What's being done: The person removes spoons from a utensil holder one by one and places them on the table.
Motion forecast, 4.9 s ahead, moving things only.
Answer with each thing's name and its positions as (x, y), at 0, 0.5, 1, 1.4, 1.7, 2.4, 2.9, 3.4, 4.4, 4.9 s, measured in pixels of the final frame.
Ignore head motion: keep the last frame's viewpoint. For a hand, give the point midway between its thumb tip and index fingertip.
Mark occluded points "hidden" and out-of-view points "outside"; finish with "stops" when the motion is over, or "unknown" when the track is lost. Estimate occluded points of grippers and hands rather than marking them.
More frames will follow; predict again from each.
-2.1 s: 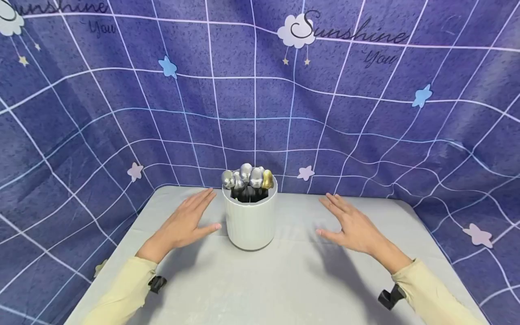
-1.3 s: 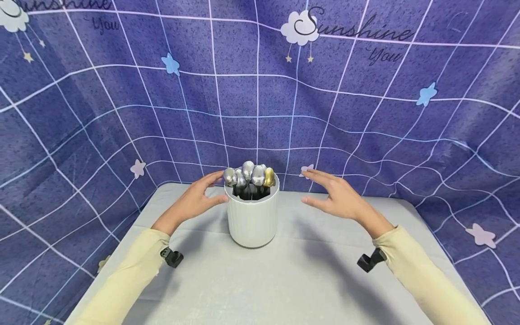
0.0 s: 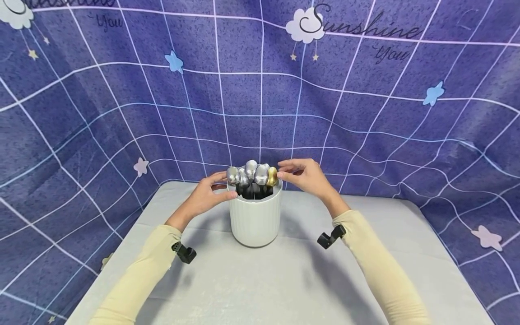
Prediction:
gold spoon: (272, 177) (272, 176) (272, 176) (272, 175) (274, 172) (270, 167) (269, 166) (268, 167) (267, 158) (268, 154)
right hand: (272, 170) (269, 175) (268, 177) (268, 176) (267, 175) (267, 170) (267, 166) (265, 159) (266, 140) (268, 132)

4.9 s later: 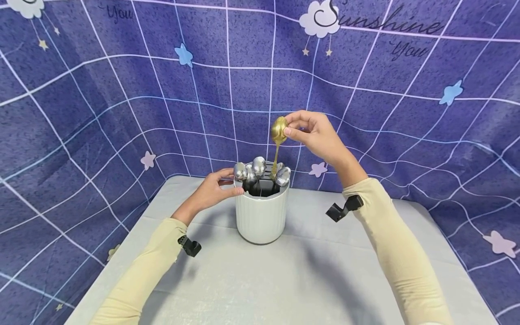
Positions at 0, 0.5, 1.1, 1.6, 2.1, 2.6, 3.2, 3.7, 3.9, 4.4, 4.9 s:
gold spoon: (277, 152) (294, 158) (307, 181) (307, 199) (304, 216) (302, 224) (300, 231) (299, 232) (298, 233) stops
right hand: (278, 129) (295, 136) (308, 160) (307, 177) (302, 193) (299, 202) (296, 209) (296, 211) (295, 212) (294, 214) (294, 217)

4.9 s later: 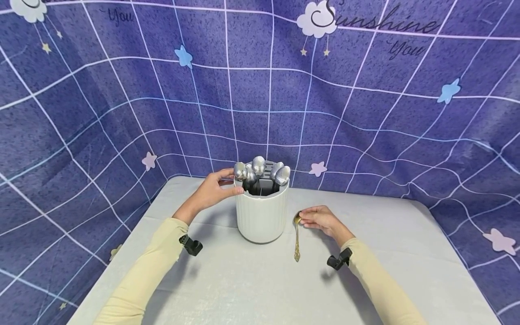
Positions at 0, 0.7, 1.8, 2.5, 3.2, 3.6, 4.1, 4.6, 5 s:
right hand: (294, 216) (300, 216) (303, 193) (294, 170) (283, 172) (280, 173) (279, 174) (276, 174) (274, 174)

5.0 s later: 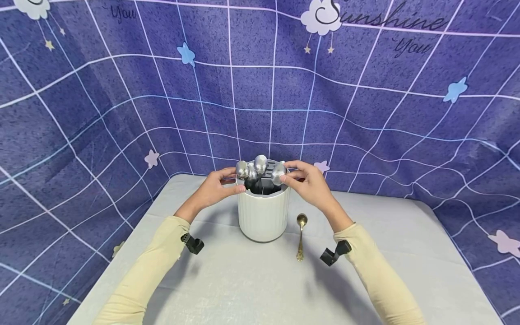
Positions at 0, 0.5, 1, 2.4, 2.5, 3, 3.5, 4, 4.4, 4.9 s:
small silver spoon: (279, 174) (278, 169) (277, 163) (313, 170) (314, 174) (321, 192) (321, 213) (320, 223) (320, 229) (319, 234)
right hand: (276, 173) (276, 166) (276, 151) (314, 146) (316, 150) (323, 169) (321, 188) (319, 199) (318, 205) (317, 211)

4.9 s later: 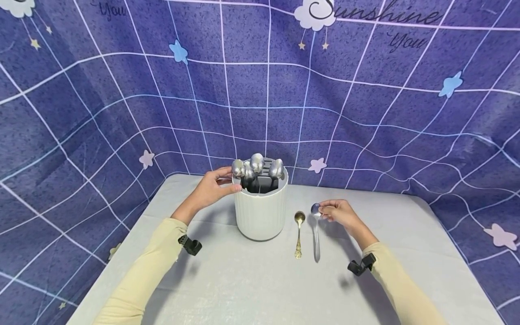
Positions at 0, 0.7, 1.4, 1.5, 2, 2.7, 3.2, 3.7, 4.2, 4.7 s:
right hand: (314, 208) (311, 212) (312, 216) (313, 216) (319, 213) (308, 182) (286, 161) (275, 164) (273, 168) (268, 167)

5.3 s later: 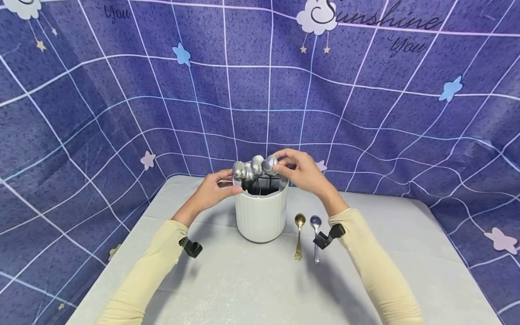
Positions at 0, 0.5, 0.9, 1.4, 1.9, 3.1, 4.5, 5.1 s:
large silver spoon: (271, 170) (273, 164) (275, 157) (293, 157) (313, 172) (339, 213) (334, 238) (334, 240)
right hand: (267, 163) (270, 149) (274, 134) (291, 132) (311, 146) (336, 188) (331, 214) (329, 217)

